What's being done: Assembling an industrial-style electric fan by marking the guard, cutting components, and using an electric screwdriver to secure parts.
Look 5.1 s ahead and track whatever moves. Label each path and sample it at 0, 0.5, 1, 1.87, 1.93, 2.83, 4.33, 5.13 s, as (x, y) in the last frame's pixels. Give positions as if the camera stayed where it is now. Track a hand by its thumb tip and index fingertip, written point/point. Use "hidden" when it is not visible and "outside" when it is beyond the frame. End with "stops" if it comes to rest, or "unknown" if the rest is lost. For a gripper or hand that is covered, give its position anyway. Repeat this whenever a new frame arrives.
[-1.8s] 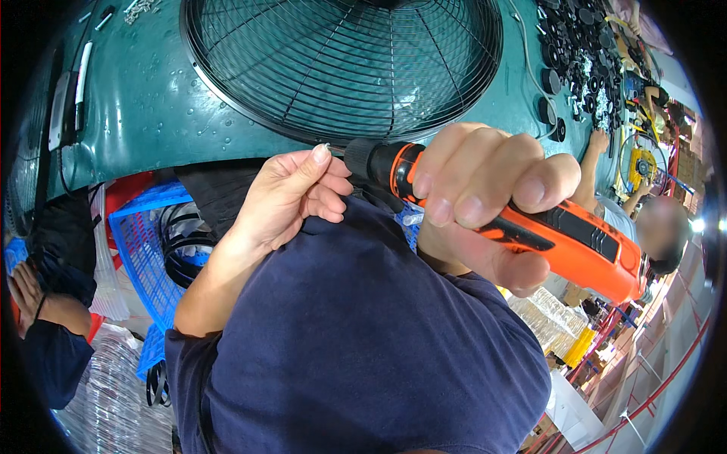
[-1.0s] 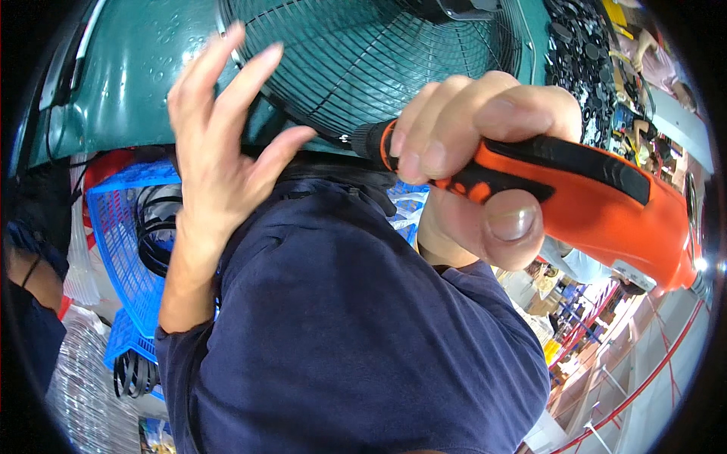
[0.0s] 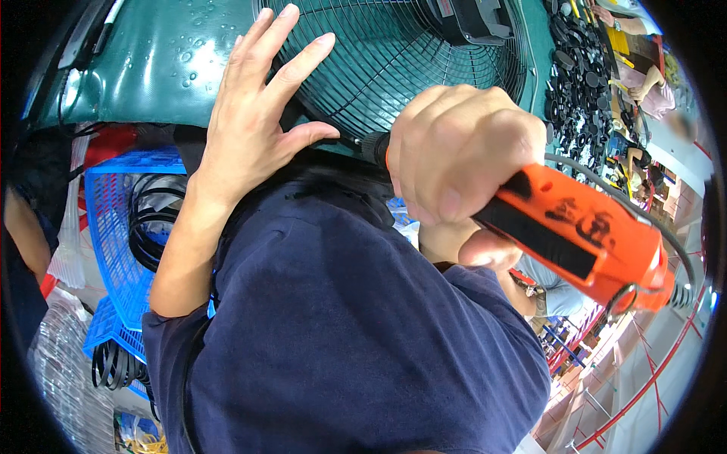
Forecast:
orange electric screwdriver: (534, 216) (549, 190) (483, 185) (518, 208) (523, 216) (521, 213) (477, 274) (483, 255)
small silver screw: hidden hidden hidden hidden hidden (340, 161) (338, 144) (343, 139)
left hand: (329, 126)/(348, 36) (308, 97)/(309, 26) outside outside outside (327, 144)/(339, 157) (327, 137)/(344, 167) (298, 113)/(317, 21)
right hand: (472, 281)/(461, 209) (599, 233)/(579, 196) (498, 169)/(476, 158) (544, 206)/(527, 180) (550, 221)/(535, 192) (555, 260)/(540, 187) (454, 343)/(489, 278) (444, 285)/(478, 215)

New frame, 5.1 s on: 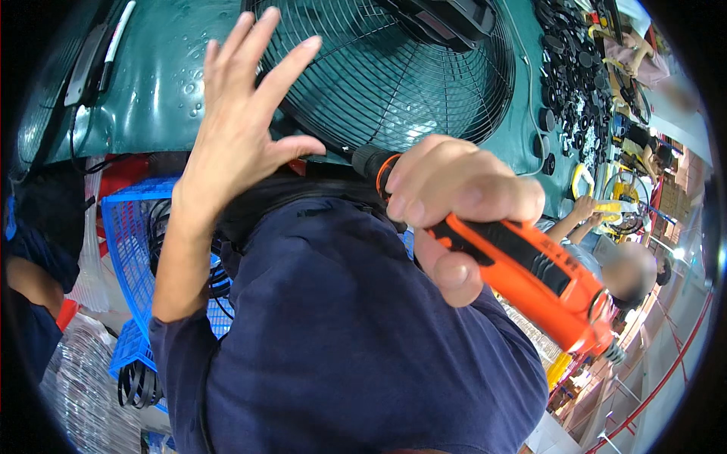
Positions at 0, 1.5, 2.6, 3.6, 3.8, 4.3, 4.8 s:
orange electric screwdriver: (483, 244) (501, 206) (495, 200) (502, 197) (496, 201) (519, 170) (534, 219)
black fan with motor housing and handle: (381, 62) (381, 62) (385, 44) (373, 74) (379, 75) (391, 64) (385, 71)
small silver screw: (345, 151) (329, 146) (340, 141) hidden hidden hidden hidden
left hand: (305, 130)/(311, 42) (322, 129)/(337, 44) outside outside outside (271, 11)/(272, 3) (295, 176)/(300, 160)
right hand: (450, 276)/(473, 207) (452, 259)/(433, 213) (505, 205)/(479, 182) (522, 185)/(503, 164) (515, 187)/(495, 167) (537, 157)/(513, 137) (572, 236)/(561, 192)

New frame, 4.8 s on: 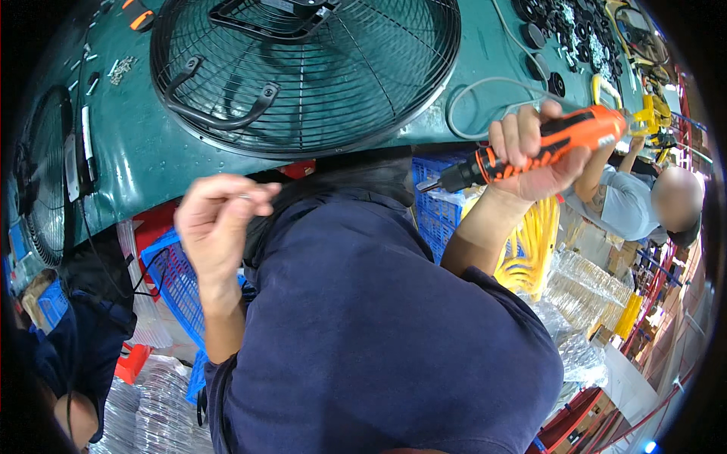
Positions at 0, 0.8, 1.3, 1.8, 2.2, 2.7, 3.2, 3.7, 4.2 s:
orange electric screwdriver: (534, 150) (497, 200) (491, 224) (477, 225) (454, 202) (441, 195) (461, 193) (499, 153) (481, 138)
small silver screw: (245, 197) (328, 183) (345, 155) (347, 149) (329, 148) (328, 151) (337, 148) (338, 150) hidden
left hand: (241, 196)/(242, 181) (315, 178)/(338, 179) (335, 156)/(363, 179) (337, 148)/(360, 181) (308, 179)/(291, 165) (310, 150)/(265, 95) (314, 148)/(273, 93) (310, 151)/(269, 93) (292, 147)/(270, 115)
right hand: (591, 158)/(553, 104) (555, 260)/(535, 189) (513, 301)/(514, 227) (474, 306)/(473, 223) (431, 253)/(429, 154) (421, 256)/(406, 167) (430, 261)/(411, 202) (514, 237)/(465, 192) (498, 128)/(463, 118)

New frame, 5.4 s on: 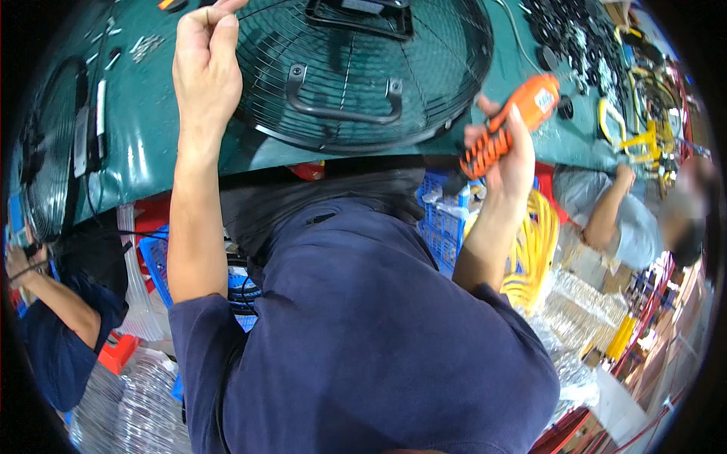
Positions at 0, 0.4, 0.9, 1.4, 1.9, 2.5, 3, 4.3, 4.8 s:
orange electric screwdriver: (508, 129) (554, 179) (531, 175) (520, 171) (514, 172) (482, 140) (469, 138) (480, 159) (517, 120)
small silver screw: hidden hidden (343, 165) (355, 171) (366, 147) (335, 126) (324, 128) (359, 138) hidden
left hand: (233, 16)/(235, 12) (246, 140)/(253, 124) (332, 149)/(349, 168) (333, 157)/(353, 166) (357, 147)/(385, 178) (322, 153)/(304, 92) (334, 144)/(323, 75) (248, 8)/outside (231, 85)/(205, 56)
right hand: (514, 108)/(490, 100) (601, 184)/(568, 133) (590, 225)/(586, 152) (575, 217)/(568, 143) (551, 242)/(547, 142) (495, 182)/(481, 81) (457, 196)/(450, 117) (465, 147)/(458, 136) (529, 103)/(509, 92)

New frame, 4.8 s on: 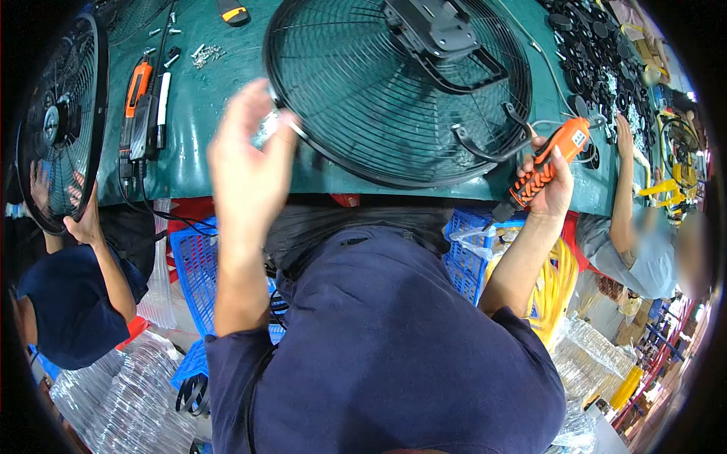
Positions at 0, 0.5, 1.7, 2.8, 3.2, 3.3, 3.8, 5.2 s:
orange electric screwdriver: (545, 167) (537, 198) (534, 163) (529, 243) (539, 238) (538, 229) (509, 169) (438, 205)
black fan with motor housing and handle: (398, 77) (387, 77) (388, 91) (400, 62) stops
small silver screw: hidden hidden hidden (379, 213) (400, 196) (401, 194) (394, 190) hidden
left hand: (286, 109)/(264, 77) (218, 47)/(213, 47) (234, 43)/(231, 36) (371, 210)/(389, 209) (394, 198)/(413, 223) (396, 194)/(413, 224) (403, 202)/(413, 223) outside
right hand: (558, 151)/(540, 139) (551, 179)/(535, 165) (555, 147)/(531, 135) (569, 293)/(564, 234) (564, 290)/(560, 227) (557, 281)/(551, 214) (524, 230)/(471, 142) (402, 249)/(428, 201)

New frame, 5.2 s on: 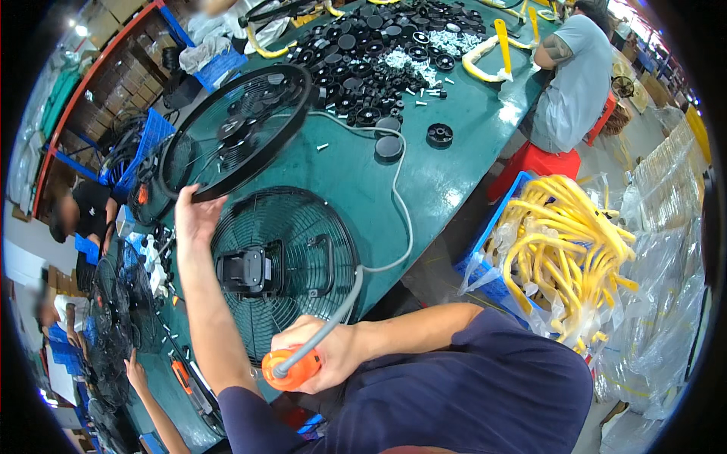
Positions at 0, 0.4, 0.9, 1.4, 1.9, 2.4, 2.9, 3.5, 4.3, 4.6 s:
orange electric screwdriver: (293, 363) (296, 360) (313, 367) (324, 325) (277, 363) (296, 369) (289, 365) (290, 371) (293, 374) (304, 374)
black round wire fan guard assembly: (235, 132) (335, 76) (355, 68) stops
left hand: (195, 181)/(211, 184) (289, 99)/(301, 109) (320, 105)/(313, 101) (256, 334)/(230, 302) (316, 366)/(268, 330) (320, 365)/(270, 328) (319, 363)/(268, 328) stops
right hand: (294, 391)/(280, 369) (295, 387)/(290, 368) (311, 389)/(295, 371) (306, 368)/(293, 347) (298, 382)/(268, 354) (316, 400)/(288, 375) (307, 391)/(284, 369) (310, 394)/(288, 378) (307, 402)/(307, 390) (317, 395)/(319, 388)

